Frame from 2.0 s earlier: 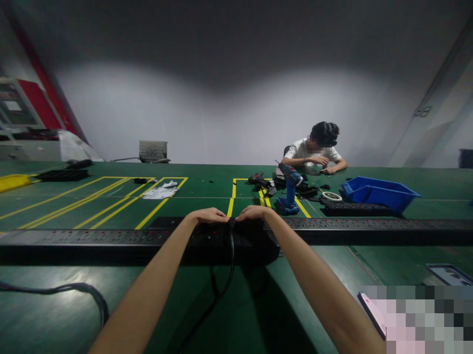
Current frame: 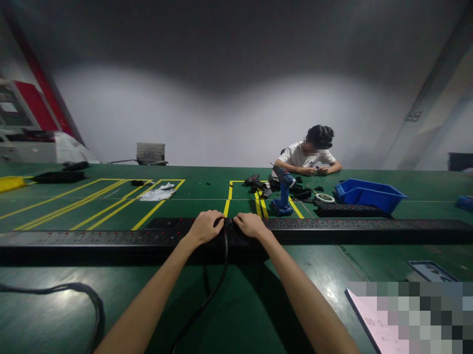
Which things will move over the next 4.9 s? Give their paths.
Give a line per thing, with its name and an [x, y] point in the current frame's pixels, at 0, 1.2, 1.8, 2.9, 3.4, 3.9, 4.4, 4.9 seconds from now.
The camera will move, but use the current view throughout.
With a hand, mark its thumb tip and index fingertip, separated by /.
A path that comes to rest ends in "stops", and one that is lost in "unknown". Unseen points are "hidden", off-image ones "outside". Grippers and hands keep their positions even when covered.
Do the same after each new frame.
right hand: [234, 217]/[238, 222] [234, 217]/[238, 222] [234, 217]/[239, 221] [235, 217]/[236, 218] [235, 218]/[235, 218] [235, 221]/[232, 216] [229, 229]/[225, 218] [227, 226]/[228, 220]

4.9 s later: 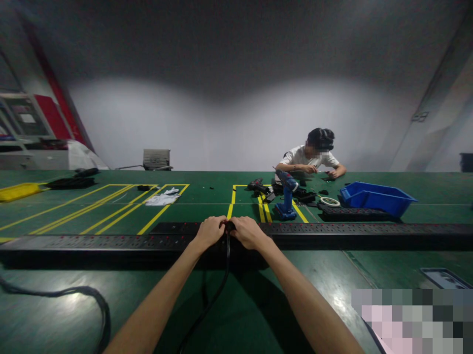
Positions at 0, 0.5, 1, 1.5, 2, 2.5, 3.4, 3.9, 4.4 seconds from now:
right hand: [230, 230]/[232, 224] [228, 225]/[229, 223] [233, 231]/[228, 223] [232, 232]/[226, 221] [230, 220]/[234, 221] [226, 228]/[229, 226] [228, 228]/[229, 222] stops

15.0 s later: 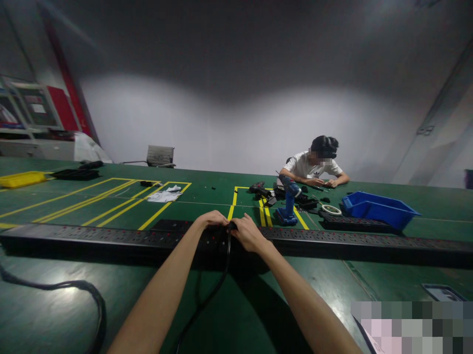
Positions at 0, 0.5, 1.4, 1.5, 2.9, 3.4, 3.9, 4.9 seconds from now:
black power plug with cord: [230, 227] [229, 228] [230, 228] [231, 227] [231, 228] [230, 228] [231, 227] [242, 213]
right hand: [232, 232]/[231, 228] [231, 223]/[230, 224] [233, 237]/[227, 222] [233, 234]/[228, 221] [233, 233]/[227, 224] [233, 233]/[228, 223] [234, 230]/[231, 221] [236, 218]/[232, 213]

